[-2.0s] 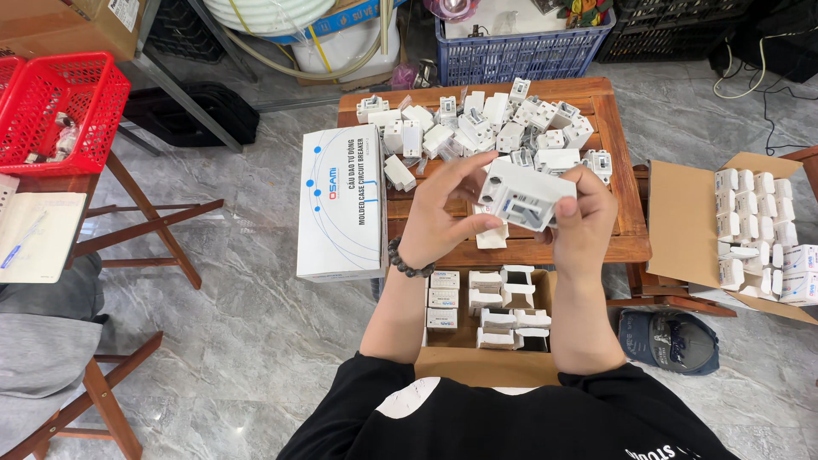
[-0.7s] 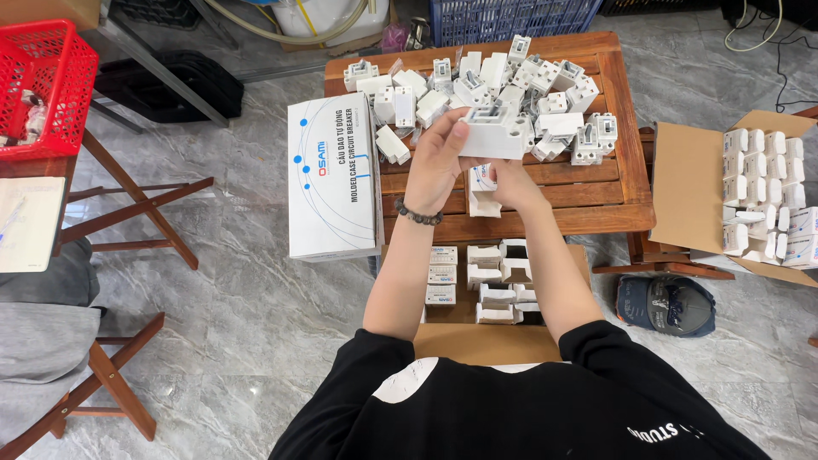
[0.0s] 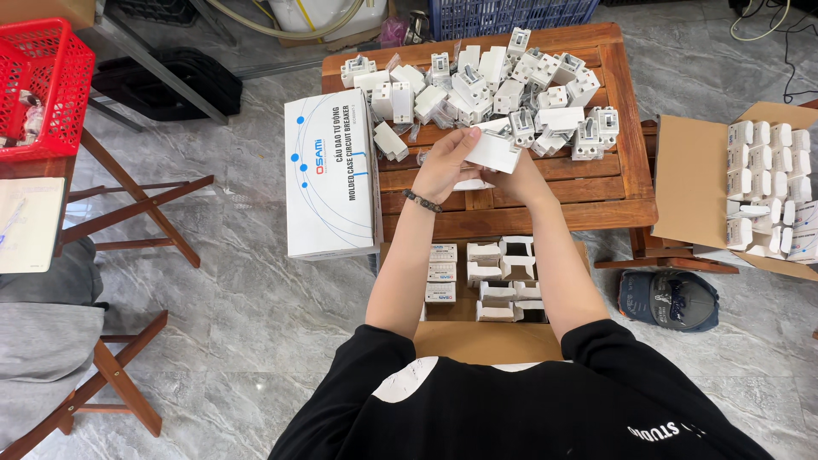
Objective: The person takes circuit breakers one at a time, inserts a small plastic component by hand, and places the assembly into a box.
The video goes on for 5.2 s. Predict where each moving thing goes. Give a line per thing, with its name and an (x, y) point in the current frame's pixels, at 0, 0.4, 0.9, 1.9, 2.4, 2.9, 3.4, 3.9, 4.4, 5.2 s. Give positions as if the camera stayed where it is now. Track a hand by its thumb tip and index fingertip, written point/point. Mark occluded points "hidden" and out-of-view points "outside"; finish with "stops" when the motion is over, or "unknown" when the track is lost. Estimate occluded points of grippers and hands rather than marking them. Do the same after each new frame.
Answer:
white circuit breaker: (492, 151) (472, 152) (454, 154) (463, 171) (463, 170) (463, 169) hidden hidden hidden hidden
small clear plastic bag of screws: hidden hidden hidden hidden (430, 161) (437, 164) (469, 145) (480, 161) (501, 140) (507, 161)
left hand: (479, 129)/(485, 135) (461, 128)/(466, 128) (466, 141)/(451, 122) (467, 176)/(470, 140) (424, 179)/(424, 153) (434, 168)/(430, 153) (464, 147)/(460, 113) (480, 141)/(476, 118) (490, 158)/(478, 116) (494, 188)/(504, 174)
right hand: (476, 172)/(484, 143) (487, 169)/(480, 160) (472, 188)/(476, 158) (475, 189)/(481, 151) (482, 172)/(485, 154) (482, 171)/(486, 153) (467, 180)/(475, 129) (482, 158)/(478, 161) (505, 144)/(497, 135) (515, 148)/(509, 150)

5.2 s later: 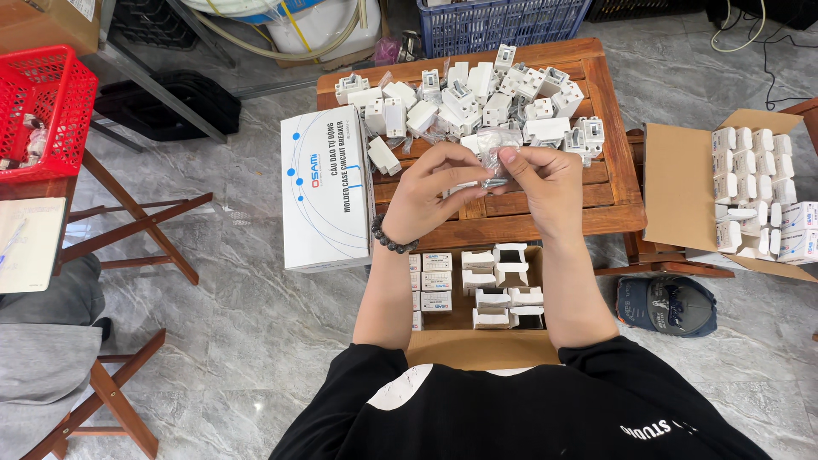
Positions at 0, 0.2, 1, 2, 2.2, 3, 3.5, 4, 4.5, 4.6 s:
small white OSAMI box: (458, 183) (458, 183) (458, 183) (458, 183) (458, 183) (458, 183) (458, 183) (457, 175) (471, 173) (473, 172)
small clear plastic bag of screws: (495, 161) (491, 163) (492, 159) (484, 164) (488, 161) (486, 158) (460, 135) (455, 144) hidden hidden
left hand: (483, 187)/(491, 172) (483, 186)/(489, 177) (483, 162)/(469, 153) (481, 176)/(484, 162) (472, 163)/(478, 153) (484, 189)/(477, 141) (445, 134)/(441, 125) (457, 141)/(454, 133) (466, 165)/(468, 160) (467, 168)/(469, 165)
right hand: (502, 149)/(496, 152) (498, 150)/(495, 154) (504, 153)/(496, 150) (498, 158)/(493, 152) (500, 157)/(491, 151) (500, 154)/(499, 144) (505, 123)/(473, 128) (463, 181)/(470, 158) stops

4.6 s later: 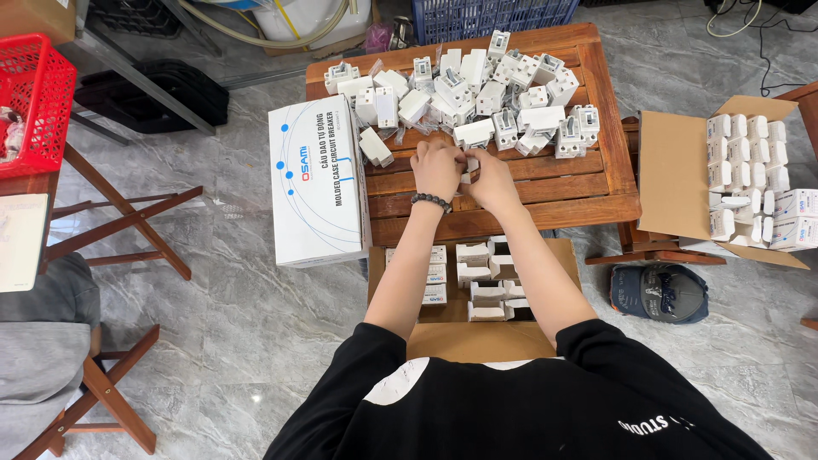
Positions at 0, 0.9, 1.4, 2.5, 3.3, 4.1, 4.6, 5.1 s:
small white OSAMI box: (467, 171) (452, 175) (452, 173) (452, 170) (452, 166) (452, 165) (455, 178) (432, 262)
left hand: (460, 165)/(462, 162) (435, 185)/(449, 148) (445, 161)/(450, 148) (446, 152)/(448, 152) (446, 148)/(450, 156) (444, 151)/(449, 141) (463, 187)/(460, 158) (435, 265)/(434, 232)
right hand: (458, 185)/(465, 154) (483, 176)/(463, 149) (464, 160)/(460, 148) (459, 150)/(458, 145) (460, 148)/(451, 150) (460, 153)/(453, 154) (458, 160)/(463, 151) (476, 271)/(469, 253)

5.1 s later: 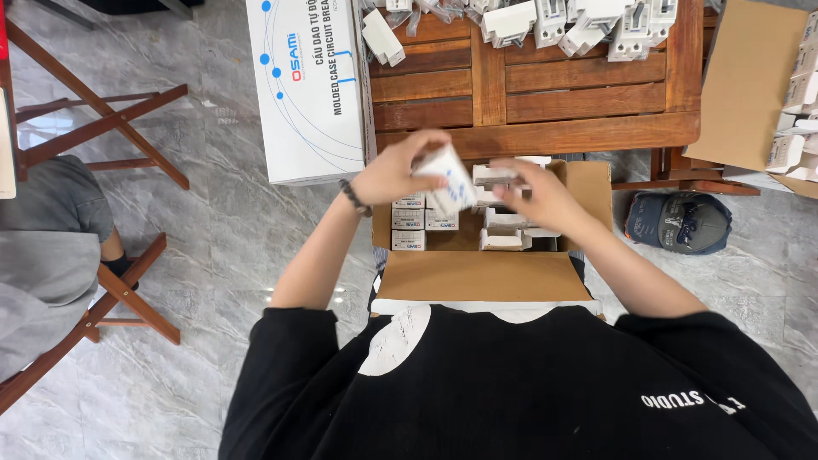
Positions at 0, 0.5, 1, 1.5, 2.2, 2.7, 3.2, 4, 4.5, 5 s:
small white OSAMI box: (446, 179) (443, 231) (444, 230) (439, 245) stops
small white OSAMI box: (489, 174) (489, 174) (489, 174) (500, 177) (513, 85) (507, 101) (503, 149) stops
white circuit breaker: (598, 5) (598, 5) (598, 5) (598, 5) (598, 5) (598, 5) (592, 5) (562, 7) (542, 100) (529, 125)
left hand: (450, 182)/(450, 143) (444, 230)/(457, 202) (447, 252)/(457, 238) (488, 191)/(490, 179) (501, 132)/(503, 128) (501, 160)/(504, 142) (487, 159)/(487, 155) (543, 59)/outside (537, 143)/(557, 53) (543, 180)/(547, 103)
right hand: (495, 191)/(489, 169) (495, 235)/(489, 217) (492, 240)/(490, 221) (494, 235)/(491, 216) (492, 235)/(488, 218) (578, 83)/(582, 34) (591, 29)/outside outside (504, 134)/(531, 58) (503, 152)/(517, 80)

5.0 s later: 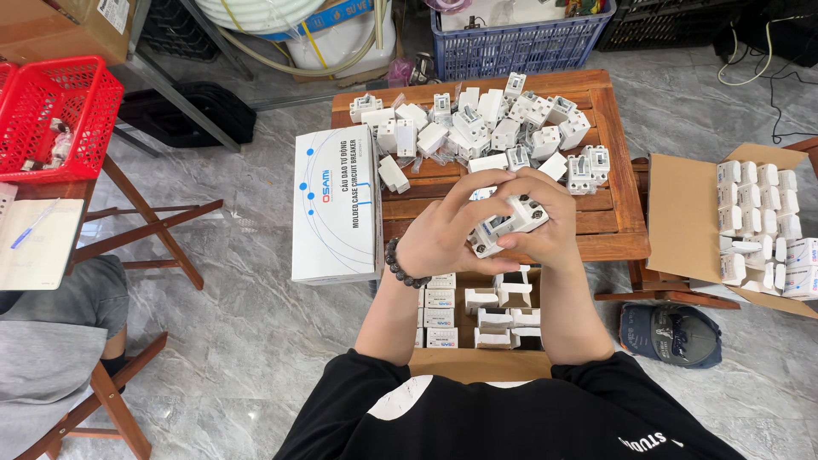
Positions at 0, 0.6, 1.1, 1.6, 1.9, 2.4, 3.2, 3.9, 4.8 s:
white circuit breaker: (507, 225) (505, 208) (516, 219) (517, 202) (509, 195) (491, 210) (510, 213) (500, 199) (492, 215)
left hand: (521, 262)/(515, 210) (494, 237)/(487, 172) (502, 235)/(502, 195) (504, 219)/(502, 178) (494, 210)/(490, 173) (489, 200)/(488, 180) (495, 230)/(500, 170) (494, 231)/(487, 160) (485, 236)/(473, 190)
right hand: (491, 244)/(498, 197) (502, 220)/(510, 180) (534, 238)/(492, 207) (578, 207)/(548, 143) (485, 229)/(519, 169) (470, 208)/(494, 185) (493, 232)/(498, 184) (504, 233)/(531, 182) (499, 246)/(526, 197)

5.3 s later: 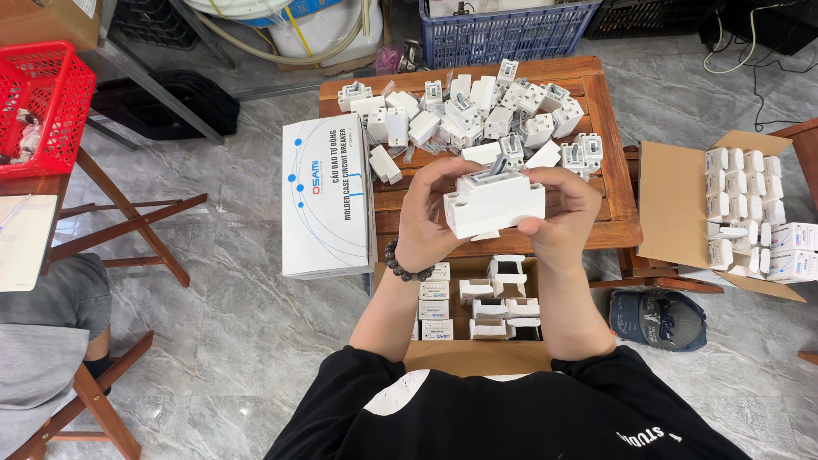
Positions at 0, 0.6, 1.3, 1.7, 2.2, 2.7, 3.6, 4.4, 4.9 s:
white circuit breaker: (493, 203) (480, 209) (490, 201) (493, 202) (509, 209) (528, 211) (500, 178) stops
left hand: (491, 223)/(460, 160) (485, 224)/(466, 180) (491, 219)/(477, 180) (493, 219)/(485, 187) (493, 227)/(476, 182) (492, 225)/(489, 183) (476, 209)/(458, 167) (475, 201)/(453, 163) (463, 198)/(447, 153)
right hand: (518, 229)/(527, 175) (512, 210)/(487, 173) (499, 247)/(526, 175) (488, 237)/(525, 176) (527, 232)/(545, 179) (561, 228)/(560, 177) (545, 207)/(555, 155) (523, 199)/(553, 155) (528, 199)/(553, 153)

